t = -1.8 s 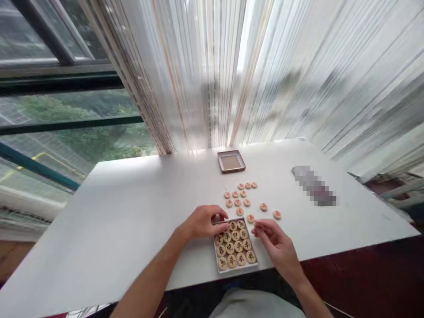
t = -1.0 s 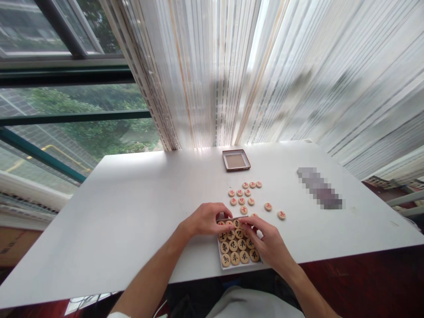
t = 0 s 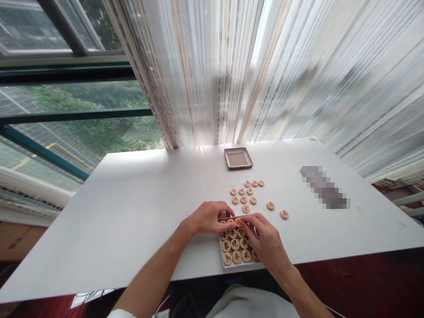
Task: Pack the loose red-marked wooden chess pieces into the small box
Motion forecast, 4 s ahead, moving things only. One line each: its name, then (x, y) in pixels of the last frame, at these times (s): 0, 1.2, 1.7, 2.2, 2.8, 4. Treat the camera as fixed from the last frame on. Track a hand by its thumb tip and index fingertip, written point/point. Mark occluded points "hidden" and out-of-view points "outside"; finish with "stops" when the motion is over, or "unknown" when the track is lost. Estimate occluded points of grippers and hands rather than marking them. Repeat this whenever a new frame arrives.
red-marked round wooden chess piece: (261, 183) (261, 182) (263, 180) (243, 181) (238, 192) (236, 191)
left hand: (235, 226)/(235, 219) (234, 215)/(233, 215) (231, 209)/(232, 207) (235, 190)/(235, 190) (240, 194)/(237, 190) (235, 195)/(234, 190)
right hand: (245, 223)/(239, 222) (261, 183)/(259, 182) (262, 182)/(262, 179) (245, 187)/(242, 180) (241, 199)/(239, 191) (241, 196)/(236, 188)

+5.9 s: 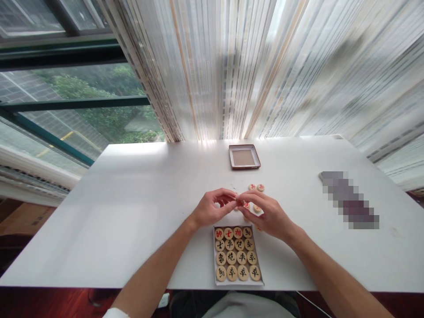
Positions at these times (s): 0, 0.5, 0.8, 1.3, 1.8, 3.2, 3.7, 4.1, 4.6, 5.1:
red-marked round wooden chess piece: (238, 200) (239, 200) (238, 199) (238, 197) (237, 196) (247, 231) stops
left hand: (237, 203)/(238, 198) (237, 204)/(238, 200) (238, 204)/(239, 199) (237, 202)/(237, 197) (238, 202)/(237, 196) (242, 232)/(241, 225) (242, 234)/(241, 228) (243, 231)/(241, 227) (242, 224)/(241, 224) (237, 206)/(236, 207)
right hand: (242, 209)/(237, 202) (245, 206)/(239, 202) (246, 205)/(239, 201) (244, 205)/(238, 198) (242, 206)/(237, 196) (252, 240)/(247, 240) (251, 241)/(249, 241) (258, 238)/(254, 236) (273, 215)/(270, 213) (269, 173)/(265, 172)

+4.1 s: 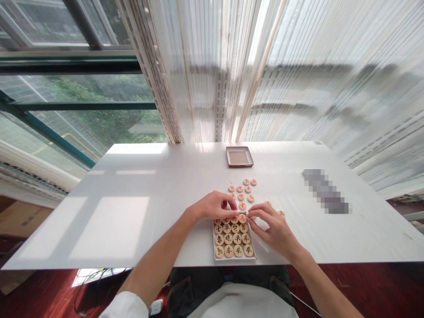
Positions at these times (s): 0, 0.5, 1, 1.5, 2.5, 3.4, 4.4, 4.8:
red-marked round wooden chess piece: (254, 182) (254, 182) (254, 182) (255, 181) (237, 190) stops
left hand: (238, 215)/(236, 213) (238, 209)/(236, 210) (233, 195)/(232, 197) (232, 194)/(232, 196) (238, 193)/(236, 190) stops
right hand: (251, 220)/(247, 219) (263, 200)/(260, 199) (260, 167)/(257, 167) (255, 183)/(252, 181) (240, 197)/(239, 193) (240, 196)/(236, 192) (239, 197)/(237, 189) (240, 196)/(235, 186)

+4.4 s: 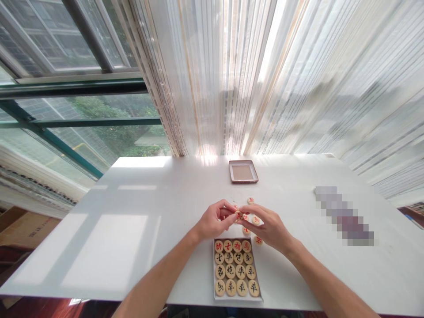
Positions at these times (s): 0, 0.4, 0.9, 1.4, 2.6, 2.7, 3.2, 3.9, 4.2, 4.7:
red-marked round wooden chess piece: (238, 214) (238, 212) (246, 207) (250, 203) (248, 258) stops
left hand: (239, 215)/(236, 214) (239, 217)/(237, 211) (237, 214)/(234, 212) (233, 223)/(231, 225) (246, 246)/(242, 237) (247, 246)/(243, 238) (245, 243)/(242, 238) (236, 220)/(235, 224) (231, 214)/(230, 218) (233, 214)/(233, 218)
right hand: (242, 222)/(240, 213) (243, 220)/(237, 209) (246, 214)/(243, 202) (252, 206)/(250, 199) (250, 259)/(250, 260) (249, 257)/(249, 260) (252, 253)/(251, 256) (264, 204)/(260, 204) (249, 198)/(251, 197) (251, 197)/(249, 197)

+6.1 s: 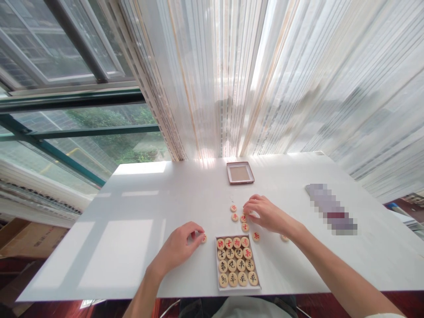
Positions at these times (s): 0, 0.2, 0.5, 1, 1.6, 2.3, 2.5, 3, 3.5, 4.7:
red-marked round wooden chess piece: (203, 238) (203, 239) (202, 239) (204, 238) (204, 235) (238, 229) (241, 231) (259, 246) (263, 254) (264, 258)
left hand: (202, 236)/(204, 236) (200, 242)/(202, 241) (201, 246)/(203, 238) (204, 241)/(207, 236) (203, 240)/(208, 236) (234, 235)/(238, 228) (241, 237)/(242, 227) (243, 252)/(246, 242) (250, 256)/(252, 249) (218, 240)/(221, 237)
right hand: (247, 216)/(247, 219) (246, 215)/(248, 219) (246, 209)/(238, 206) (244, 208)/(242, 209) (253, 209)/(252, 211) (244, 232)/(240, 229) (243, 234)/(246, 236) (261, 246)/(257, 240) (263, 260)/(258, 247) (264, 263)/(258, 251)

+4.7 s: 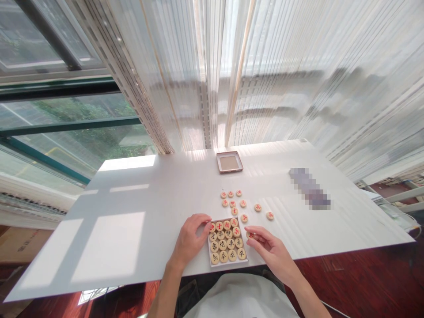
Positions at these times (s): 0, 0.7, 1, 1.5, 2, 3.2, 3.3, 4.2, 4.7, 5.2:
red-marked round wooden chess piece: (250, 235) (248, 239) (242, 242) (239, 242) stops
red-marked round wooden chess piece: (270, 216) (270, 216) (270, 216) (270, 216) (270, 216) (270, 216) (270, 216) (270, 221) (250, 238) (246, 244)
right hand: (251, 239)/(245, 230) (248, 245)/(242, 236) (245, 247)/(244, 247) (245, 249)/(239, 247) (244, 249)/(239, 245) (268, 221)/(268, 213) (269, 218)/(271, 208) (271, 226)/(270, 218) (250, 242)/(249, 234) (245, 247)/(246, 240)

